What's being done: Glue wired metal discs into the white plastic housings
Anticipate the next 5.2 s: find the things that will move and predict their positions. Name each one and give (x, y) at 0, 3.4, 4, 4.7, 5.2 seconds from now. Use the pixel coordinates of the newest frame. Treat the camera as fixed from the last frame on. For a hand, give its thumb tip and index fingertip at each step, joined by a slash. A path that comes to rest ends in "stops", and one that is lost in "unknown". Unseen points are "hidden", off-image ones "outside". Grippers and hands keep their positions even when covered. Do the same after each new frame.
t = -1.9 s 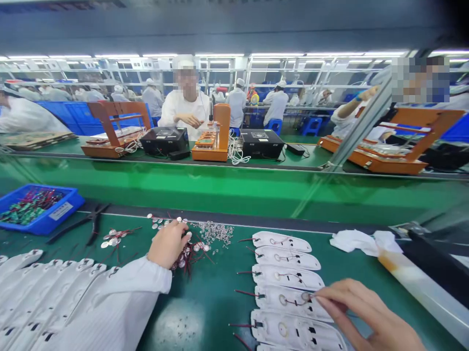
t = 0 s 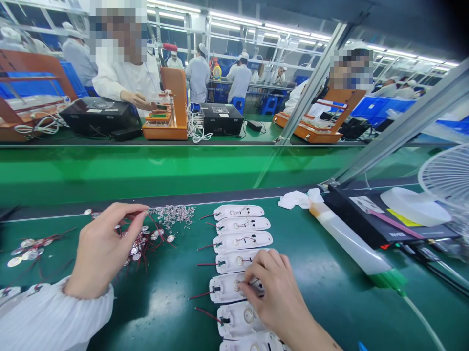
wired metal disc: (145, 228) (248, 316) stops
wired metal disc: hidden (139, 257) (228, 330) outside outside
left hand: (144, 212)/(148, 210) (131, 264)/(137, 250) (215, 329)/(226, 336) outside/(241, 337) outside/(242, 338)
right hand: (249, 276)/(248, 283) (271, 312)/(253, 320) (244, 333)/(236, 344) (275, 341)/outside outside

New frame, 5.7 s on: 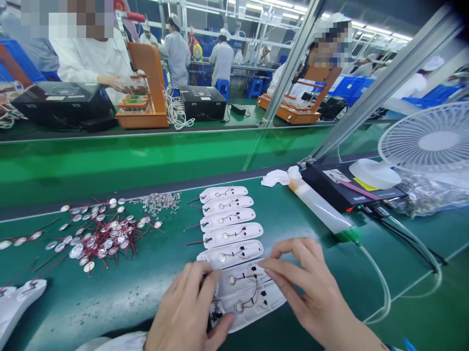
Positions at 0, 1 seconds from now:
bunch of four white plastic housings: (236, 267) (232, 228)
left hand: (218, 307)/(222, 276) (204, 239)/(207, 223)
right hand: (275, 267)/(259, 268) (298, 218)/(287, 220)

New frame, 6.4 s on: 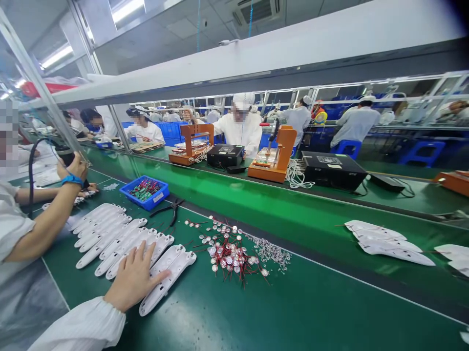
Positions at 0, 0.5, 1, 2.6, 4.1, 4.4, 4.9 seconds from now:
bunch of four white plastic housings: (155, 268) (162, 280) (159, 279) outside outside outside outside
left hand: (165, 268)/(153, 243) (165, 275)/(155, 254) (152, 266)/(147, 248) outside outside outside outside

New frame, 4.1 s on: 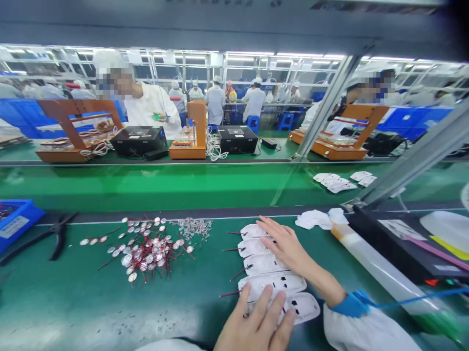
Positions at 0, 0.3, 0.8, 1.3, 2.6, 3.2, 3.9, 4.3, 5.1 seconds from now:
bunch of four white plastic housings: (270, 273) (273, 290) (274, 290) (272, 288) (279, 292) stops
small metal clip: hidden hidden hidden (198, 248) outside stops
small metal clip: hidden hidden hidden hidden hidden hidden (204, 239) (220, 252) (322, 332)
left hand: (280, 330)/(286, 312) (266, 329)/(261, 331) (244, 298)/(246, 290) (193, 247)/(197, 252) (293, 341)/(299, 304) (294, 341)/(298, 305) (203, 241)/(204, 243) (218, 247)/(220, 251) (315, 342)/(323, 335)
right hand: (262, 237)/(256, 223) (281, 261)/(278, 244) (286, 262)/(290, 246) (286, 263)/(284, 247) outside outside (338, 341)/(315, 322) (325, 341)/(303, 326) (329, 341)/(328, 350)

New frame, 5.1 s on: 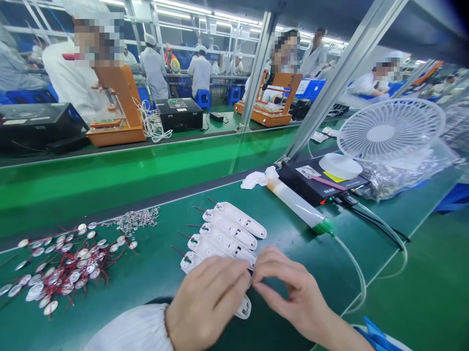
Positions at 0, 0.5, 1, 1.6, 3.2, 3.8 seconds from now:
small metal clip: (251, 274) (250, 281) (249, 282) (247, 282) (246, 285) hidden
left hand: (241, 287)/(251, 276) (239, 277)/(243, 252) (239, 276)/(243, 251) (238, 278)/(242, 253) (167, 245)/(173, 243) unknown
right hand: (255, 278)/(254, 286) (266, 294)/(250, 284) (265, 295)/(250, 283) (269, 294)/(248, 282) (241, 257)/(228, 257) unknown

